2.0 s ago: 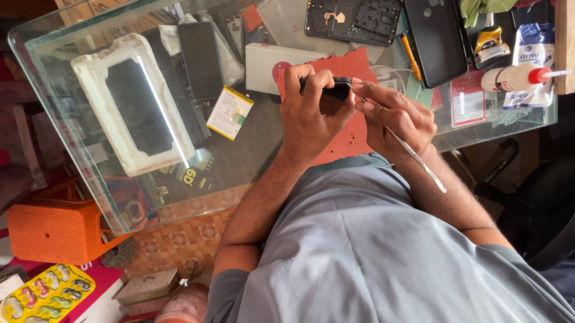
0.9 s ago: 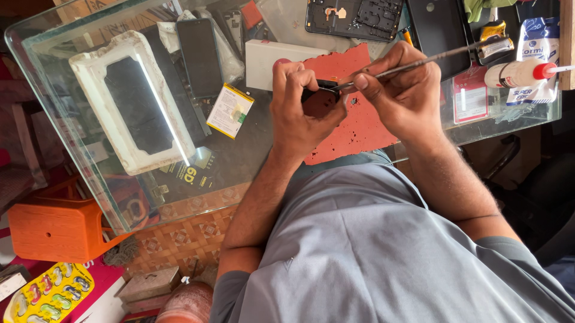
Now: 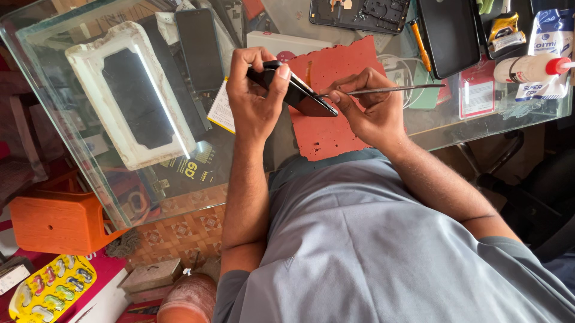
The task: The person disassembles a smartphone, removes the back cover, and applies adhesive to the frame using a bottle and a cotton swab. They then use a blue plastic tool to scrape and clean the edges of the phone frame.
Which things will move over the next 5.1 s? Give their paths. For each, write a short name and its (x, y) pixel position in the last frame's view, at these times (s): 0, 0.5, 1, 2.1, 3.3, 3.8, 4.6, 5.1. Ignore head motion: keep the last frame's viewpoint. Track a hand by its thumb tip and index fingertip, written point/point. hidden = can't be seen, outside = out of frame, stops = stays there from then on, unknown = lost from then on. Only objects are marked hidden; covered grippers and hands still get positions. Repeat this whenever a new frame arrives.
black and silver phone frame: (295, 92) (294, 92) (305, 102) (344, 124) (336, 140) (346, 134) (314, 107) (301, 104)
yellow-backed phone display: (299, 85) (301, 87) (311, 99) (348, 119) (343, 138) (354, 133) (318, 101) (301, 95)
metal pry tool: (382, 90) (393, 110) (401, 122) (430, 164) (428, 62) (403, 55) (396, 113) (394, 101)
left hand: (285, 67)/(265, 67) (280, 66)/(260, 69) (300, 86)/(280, 78) (376, 139)/(336, 100) (352, 163)/(327, 104) (339, 157)/(340, 99) (339, 112)/(298, 94) (288, 108)/(265, 97)
right hand: (334, 96)/(344, 92) (349, 113)/(359, 110) (360, 125)/(372, 121) (364, 127)/(384, 131) (365, 101)/(377, 91) (367, 86)/(378, 77) (353, 107)/(373, 106) (364, 97)/(377, 98)

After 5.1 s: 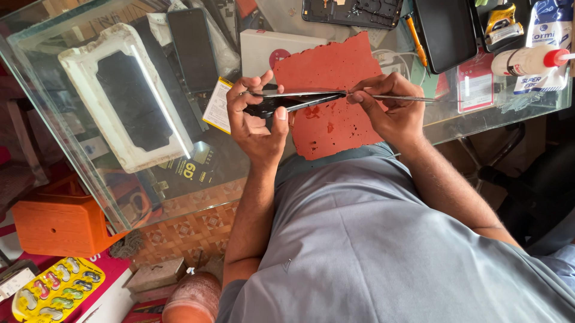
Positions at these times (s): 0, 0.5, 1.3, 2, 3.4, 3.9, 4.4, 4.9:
black and silver phone frame: (296, 103) (299, 112) (289, 115) (286, 120) (324, 101) (324, 101) (302, 98) (296, 96)
yellow-backed phone display: (296, 94) (299, 97) (375, 57) (424, 42) (239, 106) (233, 109) (221, 107) (221, 107)
metal pry tool: (391, 97) (387, 90) (401, 46) (454, 35) (401, 69) (414, 77) stops
white bottle with red cap: (528, 62) (528, 62) (528, 62) (528, 62) (528, 62) (528, 62) (496, 70) (455, 91)
white and yellow phone battery: (218, 105) (218, 105) (218, 105) (218, 105) hidden (189, 114) (181, 108) (181, 108)
left hand: (283, 107)/(260, 97) (295, 121)/(283, 97) (267, 140)/(225, 104) (210, 110)/(219, 93) (231, 103)/(230, 97) (219, 112)/(207, 100) (300, 84)/(251, 60) (291, 78)/(262, 58)
right hand: (360, 94)/(374, 95) (371, 85)/(362, 82) (379, 71)/(378, 76) (430, 54)/(427, 59) (398, 82)/(400, 72) (444, 81)/(460, 71) (480, 89)/(522, 69) (444, 103)/(480, 71)

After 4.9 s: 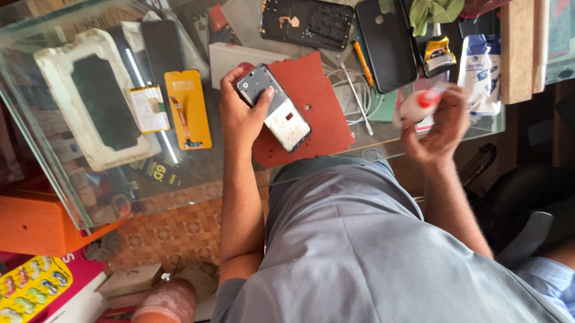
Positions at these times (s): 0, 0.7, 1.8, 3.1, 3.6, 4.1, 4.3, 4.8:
black and silver phone frame: (274, 108) (280, 115) (281, 114) (280, 107) (281, 110) (281, 110) (281, 117) (281, 125)
white bottle with red cap: (417, 108) (323, 93) (322, 97) (461, 94) stops
left hand: (270, 90)/(243, 71) (276, 86)/(269, 86) (278, 84)/(272, 83) (274, 82)/(272, 68) (276, 84)/(274, 73) (276, 85)/(273, 72) (278, 90)/(276, 80) (278, 98)/(271, 87)
right hand: (408, 118)/(437, 91) (317, 102)/(324, 75) (318, 106)/(322, 81) (429, 71)/(442, 48) unknown

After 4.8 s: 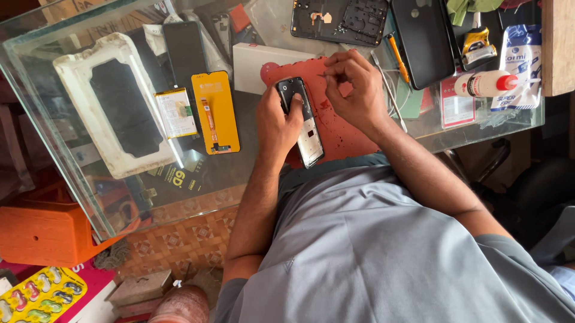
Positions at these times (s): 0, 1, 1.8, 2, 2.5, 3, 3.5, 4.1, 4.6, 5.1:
small thin scraper blade: (322, 75) (303, 81) hidden hidden hidden hidden (313, 112) (304, 79) (304, 78) hidden
left hand: (298, 95)/(291, 84) (297, 94)/(291, 88) (298, 93)/(293, 87) (297, 94)/(292, 85) (298, 82)/(295, 83) (293, 79)/(297, 85) (294, 91)/(289, 67) stops
right hand: (330, 77)/(331, 70) (305, 84)/(311, 78) (307, 87)/(311, 80) (307, 89)/(310, 81) (308, 93)/(311, 84) (316, 116)/(319, 109) (320, 118)/(320, 110) (310, 83)/(313, 79) (309, 79)/(311, 75) (302, 76)/(305, 69)

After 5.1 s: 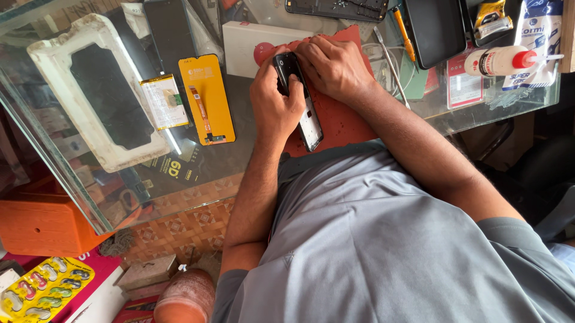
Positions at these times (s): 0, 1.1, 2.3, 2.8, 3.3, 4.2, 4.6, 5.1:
right hand: (299, 58)/(301, 50) (334, 80)/(338, 77) (297, 51)/(301, 45) (298, 51)/(302, 48) (298, 50)/(303, 47) (300, 52)/(305, 48) (300, 51)/(306, 48) (298, 45)/(302, 42)

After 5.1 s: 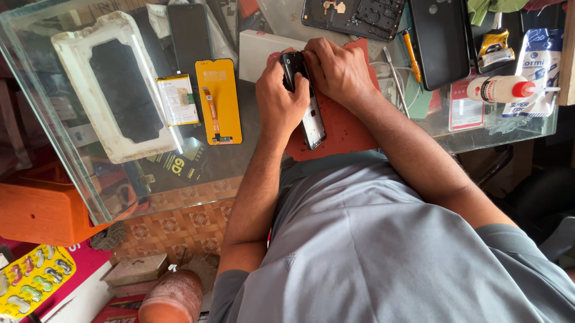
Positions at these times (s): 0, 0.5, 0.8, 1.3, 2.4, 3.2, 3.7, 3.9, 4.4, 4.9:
right hand: (308, 54)/(312, 52) (309, 57)/(315, 54) (311, 59)/(316, 56) (310, 56)/(315, 53) (308, 54)/(311, 49) (309, 55)/(312, 49) (309, 57)/(312, 51) (310, 58)/(313, 52) (310, 57)/(315, 54) (318, 77)/(320, 71)

